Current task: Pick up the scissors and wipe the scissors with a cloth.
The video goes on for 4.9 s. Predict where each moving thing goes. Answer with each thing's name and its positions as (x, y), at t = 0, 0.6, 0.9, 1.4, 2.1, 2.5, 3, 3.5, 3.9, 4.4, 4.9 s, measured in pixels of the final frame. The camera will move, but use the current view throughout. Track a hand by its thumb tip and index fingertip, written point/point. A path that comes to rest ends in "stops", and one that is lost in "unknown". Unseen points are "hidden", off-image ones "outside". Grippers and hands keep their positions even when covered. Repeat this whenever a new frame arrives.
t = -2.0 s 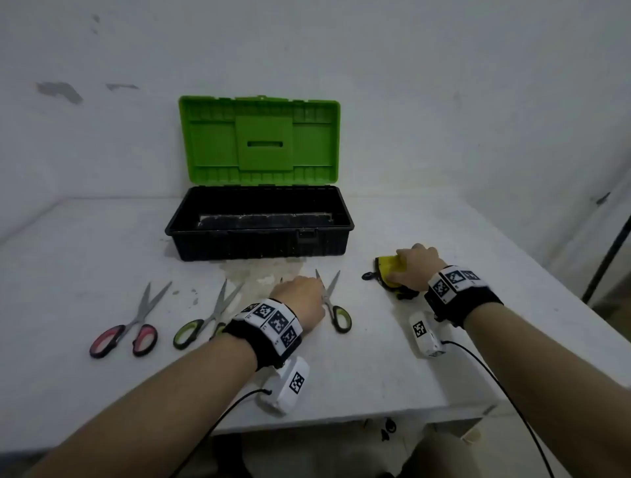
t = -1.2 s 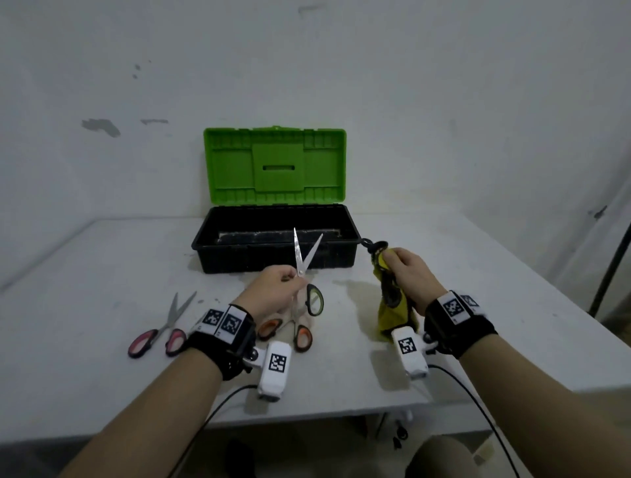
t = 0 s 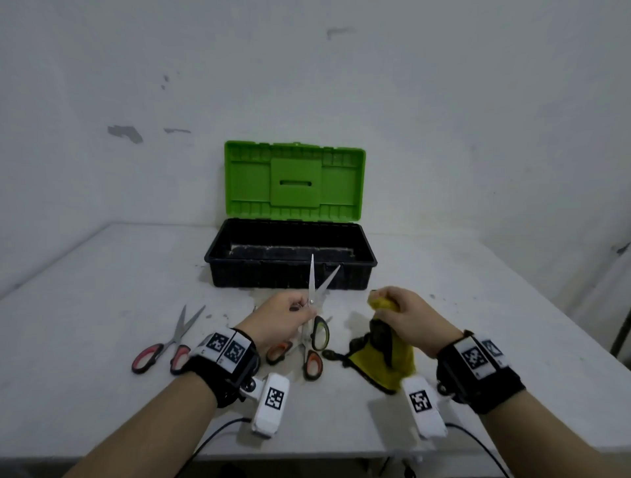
green and black handled scissors: (313, 302) (325, 312) (328, 313) (336, 311) (343, 305) (334, 313) (336, 313) (332, 314) (341, 313) (334, 316) (330, 310)
yellow cloth with black trim: (382, 351) (374, 338) (378, 348) (370, 351) (374, 347) (389, 320) (369, 355) (399, 326) (371, 363) (400, 336) (384, 340)
left hand: (317, 306)/(306, 317) (329, 318)/(318, 321) (334, 318)/(321, 323) (340, 317)/(330, 322) (349, 310)/(336, 315) (340, 317)/(325, 322) (343, 318)/(330, 323) (339, 317)/(321, 322) (347, 321)/(330, 325) (340, 318)/(328, 321) (326, 310)/(326, 311)
right hand: (377, 304)/(371, 299) (379, 307)/(373, 299) (373, 296)/(372, 290) (350, 305)/(349, 298) (354, 296)/(354, 287) (385, 276)/(387, 272) (348, 311)/(347, 302) (396, 280)/(394, 279) (351, 311)/(347, 306) (396, 288)/(394, 288) (378, 290)/(374, 288)

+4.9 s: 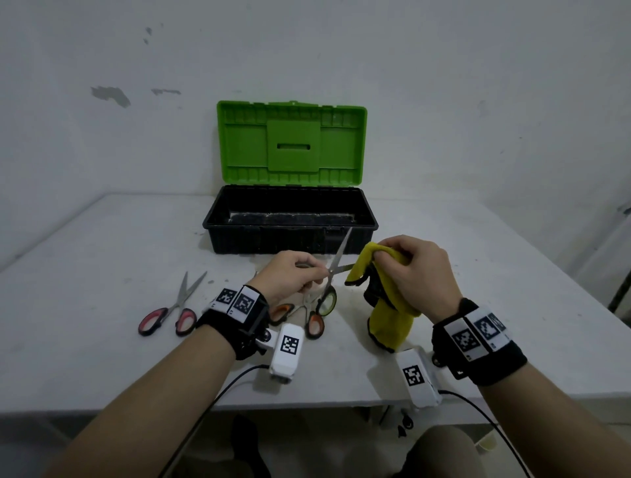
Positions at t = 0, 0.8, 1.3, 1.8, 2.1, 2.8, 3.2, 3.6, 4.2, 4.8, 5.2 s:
green and black handled scissors: (331, 273) (343, 251) (321, 260) (329, 251) (334, 253) (338, 257) stops
yellow cloth with black trim: (385, 300) (374, 308) (371, 311) (365, 291) (364, 304) (361, 303) (373, 280) (374, 306) (381, 291) (368, 303) (373, 311)
left hand: (327, 272)/(327, 274) (337, 256)/(336, 252) (321, 243)/(325, 249) (333, 244)/(340, 259) (337, 249)/(339, 272) (338, 254)/(341, 268) (332, 249)/(333, 261) (339, 250)/(339, 265) stops
right hand: (379, 250)/(375, 249) (366, 257)/(362, 257) (364, 262)/(360, 260) (353, 250)/(349, 238) (354, 252)/(348, 247) (348, 261)/(350, 250) (399, 232)/(396, 227) (355, 254)/(360, 244) (379, 235)/(374, 232) (355, 254)/(351, 253) (358, 254)/(352, 251)

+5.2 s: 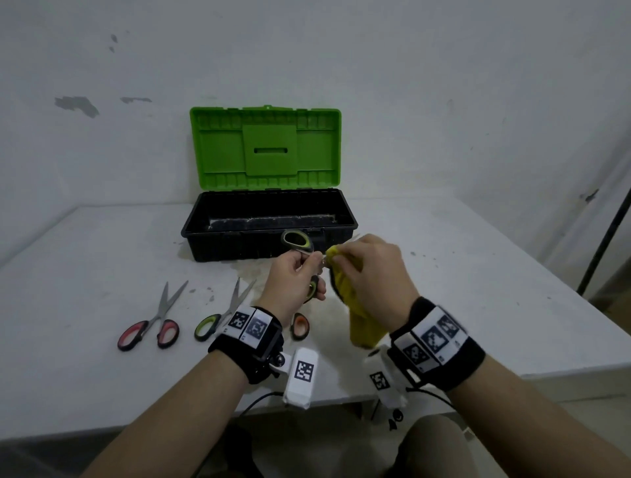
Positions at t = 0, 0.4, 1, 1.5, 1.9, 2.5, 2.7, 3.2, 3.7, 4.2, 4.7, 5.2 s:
green and black handled scissors: (319, 260) (321, 269) (309, 272) (310, 273) (315, 276) (315, 277) (324, 280) (312, 275) (315, 272) (309, 267) (316, 271) (328, 278)
yellow cloth with black trim: (355, 307) (366, 291) (344, 322) (338, 297) (353, 315) (344, 324) (364, 309) (342, 331) (372, 305) (369, 302) (374, 293) (361, 317)
left hand: (317, 253)/(320, 268) (318, 255)/(318, 275) (296, 247)/(305, 279) (298, 250)/(306, 281) (290, 248)/(300, 278) (308, 249)/(313, 282) (300, 253)/(307, 280) (294, 249)/(304, 281) (292, 249)/(297, 276) (307, 268)/(307, 272) (309, 269)/(315, 283) (327, 274)/(332, 291)
right hand: (337, 253)/(331, 251) (351, 241)/(349, 242) (322, 264)/(318, 267) (324, 256)/(323, 262) (330, 265)/(328, 271) (321, 273)/(320, 277) (348, 258)/(345, 261) (319, 288)/(313, 286) (359, 255)/(359, 255) (358, 251)/(357, 250) (362, 251)/(362, 242) (339, 280)/(333, 276)

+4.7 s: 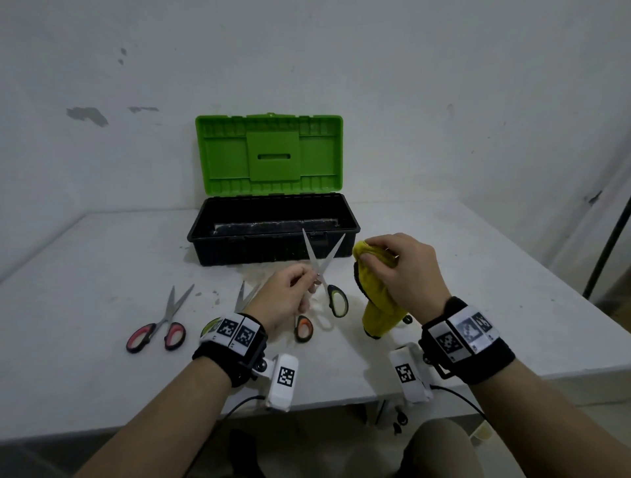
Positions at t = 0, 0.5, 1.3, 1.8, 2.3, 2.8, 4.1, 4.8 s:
green and black handled scissors: (319, 274) (331, 281) (335, 282) (331, 288) (339, 288) (335, 288) (329, 295) (336, 297)
yellow cloth with black trim: (376, 295) (363, 319) (368, 326) (393, 299) (373, 316) (372, 316) (364, 321) (372, 328)
left hand: (313, 272)/(318, 285) (330, 277)/(335, 293) (333, 277)/(338, 294) (331, 284)/(334, 300) (338, 284)/(339, 297) (329, 290)/(329, 295) (330, 293)/(330, 302) (334, 291)/(335, 302)
right hand: (364, 253)/(364, 245) (342, 283)/(336, 278) (345, 279)/(341, 278) (383, 254)/(381, 256) (363, 265)/(361, 264) (361, 267)/(360, 264) (342, 290)/(331, 289) (349, 294)/(339, 285)

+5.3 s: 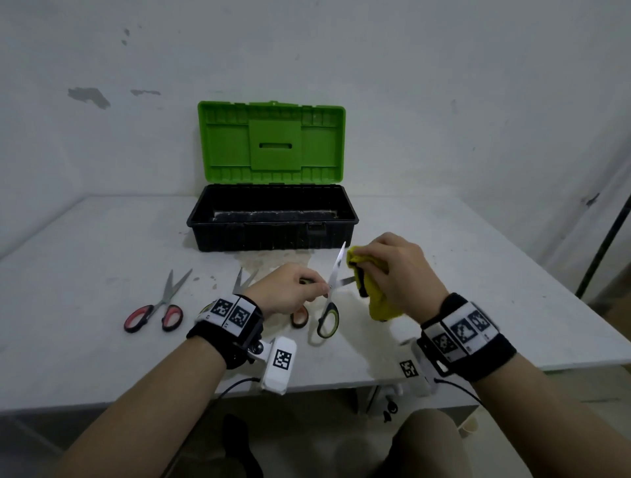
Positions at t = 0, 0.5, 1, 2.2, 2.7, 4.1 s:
green and black handled scissors: (330, 287) (338, 288) (339, 292) (337, 276) (330, 267) (337, 233)
yellow cloth with black trim: (374, 290) (375, 282) (363, 329) (373, 327) (392, 315) (395, 288)
left hand: (329, 284)/(330, 295) (338, 288)/(338, 300) (324, 274)/(321, 280) (333, 275)/(338, 286) (321, 262)/(328, 272) (335, 259)/(336, 261)
right hand: (363, 262)/(353, 255) (366, 241)/(360, 236) (340, 286)/(331, 278) (348, 288)/(338, 284) (376, 279)/(367, 273) (348, 247)/(344, 256)

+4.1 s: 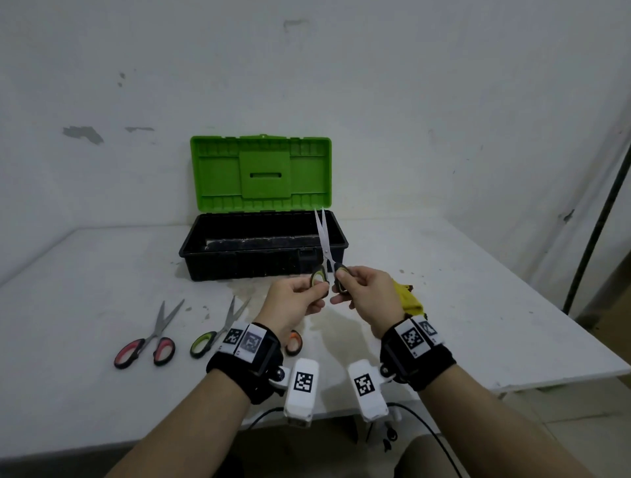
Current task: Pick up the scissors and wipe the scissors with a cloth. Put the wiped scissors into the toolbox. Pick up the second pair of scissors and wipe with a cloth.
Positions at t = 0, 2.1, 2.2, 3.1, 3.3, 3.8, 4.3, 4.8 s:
yellow cloth with black trim: (409, 301) (409, 301) (409, 301) (385, 306) (388, 306) (358, 335) (350, 328) (334, 325)
orange and black handled scissors: (293, 337) (293, 337) (293, 337) (287, 310) (291, 305) (306, 308) (306, 310) (314, 313)
left hand: (326, 284)/(327, 286) (186, 235)/(178, 235) (197, 236)/(186, 229) (270, 322)/(272, 322) (277, 318)/(285, 319) (302, 307)/(303, 319) (308, 312)/(305, 324) (314, 314)/(314, 327)
right hand: (339, 272)/(336, 280) (310, 232)/(319, 233) (318, 235)/(324, 239) (377, 296)/(392, 294) (383, 282)/(392, 279) (355, 292)/(346, 285) (348, 291)/(348, 289) (321, 317)/(323, 293)

